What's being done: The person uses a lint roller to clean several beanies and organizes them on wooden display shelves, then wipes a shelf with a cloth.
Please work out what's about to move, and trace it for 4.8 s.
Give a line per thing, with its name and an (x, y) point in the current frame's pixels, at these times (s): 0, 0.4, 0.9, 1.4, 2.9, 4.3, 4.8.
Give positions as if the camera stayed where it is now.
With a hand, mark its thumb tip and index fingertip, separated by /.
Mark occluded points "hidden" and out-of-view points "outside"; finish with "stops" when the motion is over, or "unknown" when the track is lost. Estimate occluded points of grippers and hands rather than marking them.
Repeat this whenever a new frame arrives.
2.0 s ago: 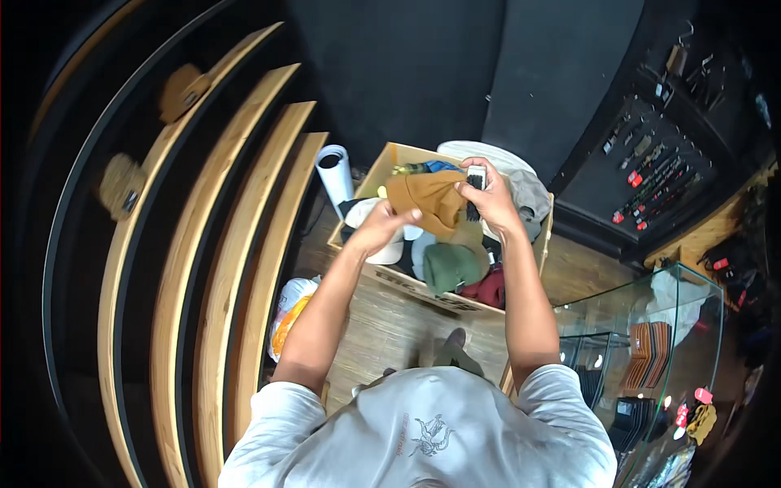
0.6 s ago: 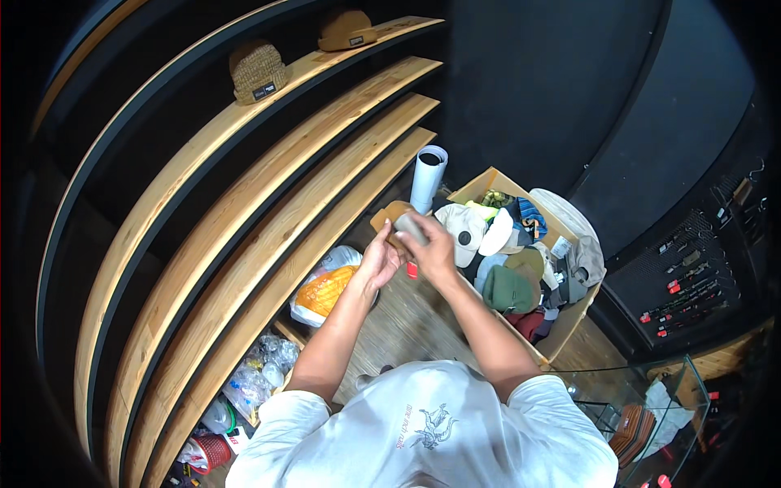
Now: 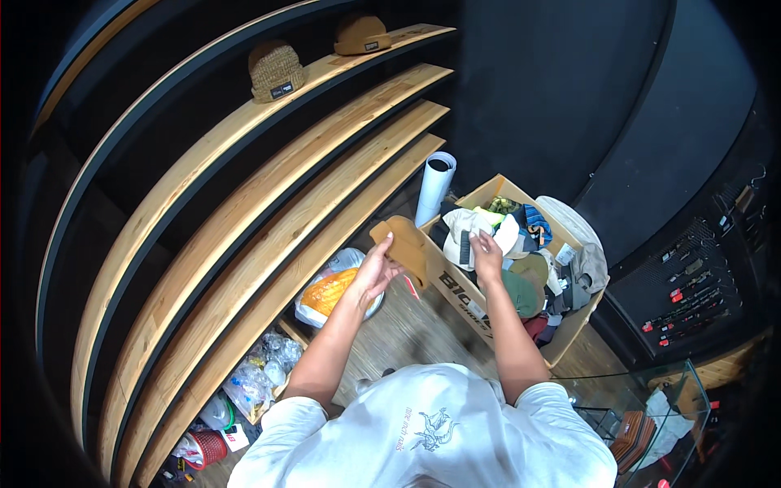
tan knit beanie with red tag: (404, 245) (397, 263) (395, 274) (408, 273) (381, 263) (403, 256) (397, 256)
small lint brush with dark bristles: (469, 246) (429, 241) (405, 257) (454, 242) (404, 248) (432, 242) (442, 242)
left hand: (387, 236)/(402, 236) (382, 244)/(404, 246) (380, 252)/(404, 252) (382, 257)/(407, 258) (361, 265)/(391, 272) (403, 272)/(404, 248) (395, 280)/(391, 250)
right hand: (467, 234)/(472, 228) (429, 254)/(438, 234) (417, 265)/(424, 244) (444, 253)/(452, 234) (408, 265)/(403, 236) (430, 253)/(440, 237) (448, 243)/(443, 244)

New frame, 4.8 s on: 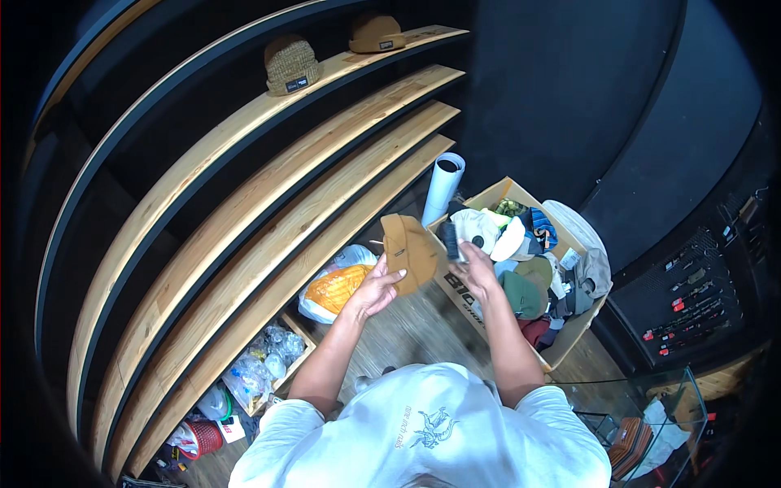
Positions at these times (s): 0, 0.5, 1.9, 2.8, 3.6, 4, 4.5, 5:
tan knit beanie with red tag: (409, 251) (407, 255) (408, 276) (411, 279) (419, 293) (420, 285) (416, 275) (408, 290)
small lint brush with dark bristles: (453, 240) (430, 231) (412, 234) (421, 234) (405, 244) (430, 251) (435, 246) (405, 254)
left hand: (405, 275)/(403, 245) (380, 245)/(400, 239) (392, 264)/(406, 255) (401, 271)/(413, 264) (408, 277)/(416, 268) (407, 278)/(416, 271) (405, 262)/(405, 250) (402, 266)/(405, 259)
right hand: (459, 242)/(454, 243) (440, 232)/(433, 228) (418, 243)/(426, 226) (418, 250)/(425, 232) (413, 250)/(417, 231) (436, 255)/(431, 242) (438, 251)/(439, 236) (417, 262)/(417, 240)

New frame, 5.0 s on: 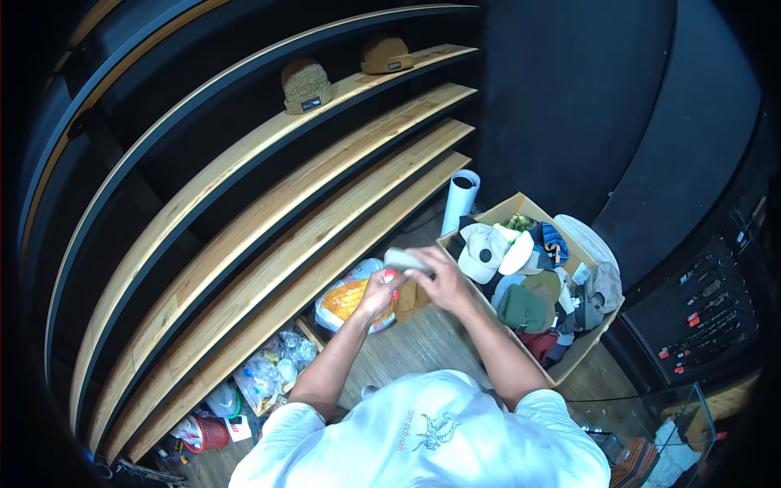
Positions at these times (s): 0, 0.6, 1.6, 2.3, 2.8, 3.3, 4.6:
tan knit beanie with red tag: (411, 296) (410, 285) (414, 271) (416, 284) (415, 278) (413, 293) (415, 291)
small lint brush with dark bristles: (408, 261) (417, 250) (453, 235) (460, 250) (443, 259) (416, 263) (433, 269)
right hand: (419, 269)/(420, 249) (421, 261)/(422, 244) (448, 241)/(453, 232) (455, 257)/(461, 248) (454, 261)/(442, 257) (429, 268)/(432, 250) (437, 271)/(435, 266)

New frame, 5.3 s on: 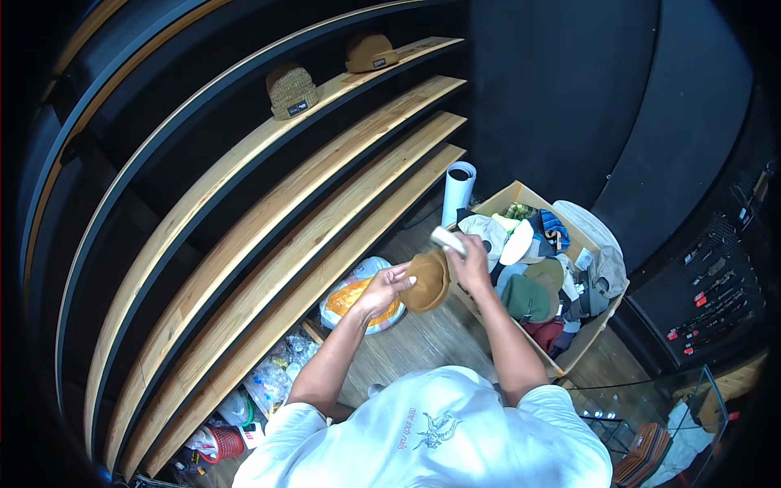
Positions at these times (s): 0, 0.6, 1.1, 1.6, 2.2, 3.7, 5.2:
tan knit beanie with red tag: (425, 281) (422, 287) (418, 279) (418, 272) (411, 286) (439, 273) (475, 289)
small lint brush with dark bristles: (448, 240) (450, 255) (454, 259) (439, 259) (414, 255) (467, 254) (545, 310)
left hand: (414, 280)/(419, 264) (416, 282)/(421, 267) (407, 276)/(414, 262) (411, 267)/(417, 259) (411, 271)/(415, 260) (409, 259)/(441, 262) (468, 281)/(476, 282)
right hand: (443, 253)/(448, 239) (447, 264)/(455, 251) (462, 259)/(452, 259) (447, 257)/(446, 249) (424, 259)/(429, 245) (478, 253)/(457, 244) (540, 310)/(548, 311)

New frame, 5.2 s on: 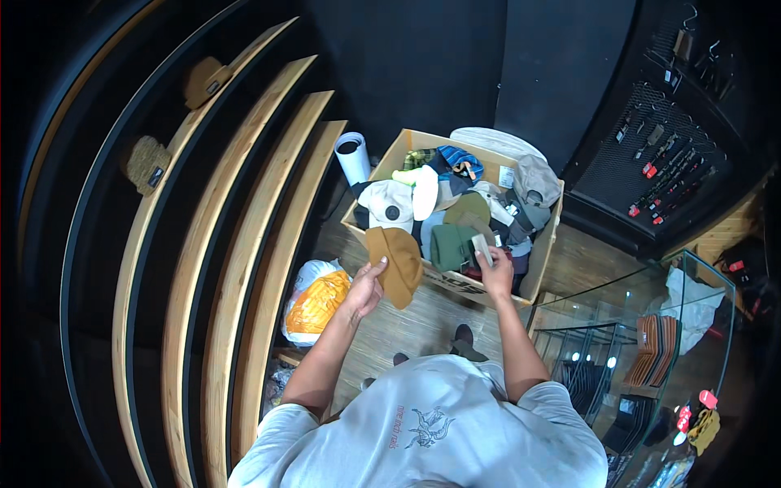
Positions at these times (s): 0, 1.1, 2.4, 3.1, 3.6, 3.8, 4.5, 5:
tan knit beanie with red tag: (395, 264) (364, 289) (307, 442) (294, 439) (257, 457) (243, 459) (171, 418) (170, 373)
small lint brush with dark bristles: (482, 250) (449, 220) hidden hidden hidden hidden (455, 230) (455, 230)
ball of crumpled clear plastic: hidden hidden (292, 407) (294, 407) (283, 454) (270, 468) (199, 431) hidden
left hand: (384, 260)/(394, 255) (351, 298)/(351, 290) (305, 449)/(308, 449) (302, 442)/(293, 440) (265, 464)/(259, 459) (246, 462)/(240, 462) (198, 441)/(179, 434) (199, 401)/(181, 400)
right hand: (476, 253)/(486, 249) (446, 230)/(455, 217) (309, 405)/(314, 399) (304, 402)/(305, 389) (298, 442)/(293, 432) (283, 461)/(279, 447) (208, 425)/(182, 390) (197, 368)/(182, 337)

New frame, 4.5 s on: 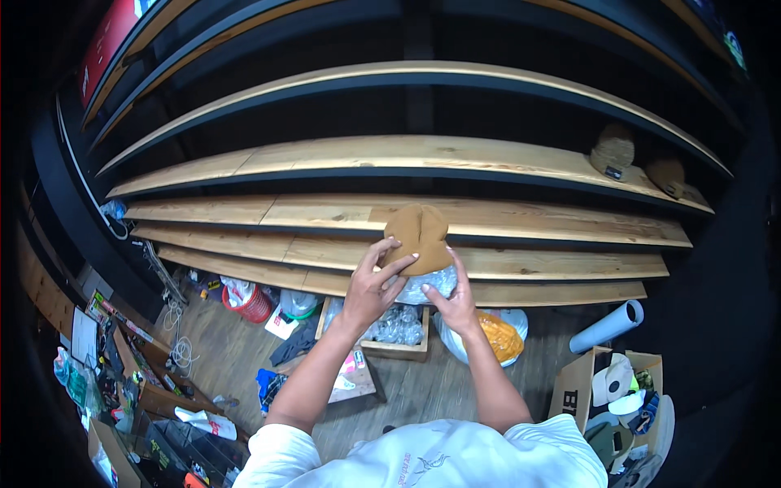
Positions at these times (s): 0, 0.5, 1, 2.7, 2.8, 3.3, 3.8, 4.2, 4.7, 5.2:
tan knit beanie with red tag: (416, 239) (484, 243) (486, 263) (490, 252) (483, 246) (517, 255) (559, 237) (574, 217) (566, 149) (562, 152)
left hand: (401, 278)/(411, 257) (465, 283)/(474, 268) (483, 293)/(460, 254) (461, 289)/(466, 258) (457, 282)/(453, 243) (486, 287)/(504, 233) (537, 274)/(535, 212) (553, 236)/(564, 199) (560, 183)/(553, 123) (566, 148)/(556, 132)
right hand: (424, 289)/(449, 250) (494, 274)/(518, 251) (501, 279)/(513, 261) (488, 284)/(501, 271) (486, 284)/(521, 258) (509, 293)/(533, 271) (553, 276)/(589, 249) (575, 243)/(598, 225) (581, 180)/(586, 160) (569, 164)/(582, 138)

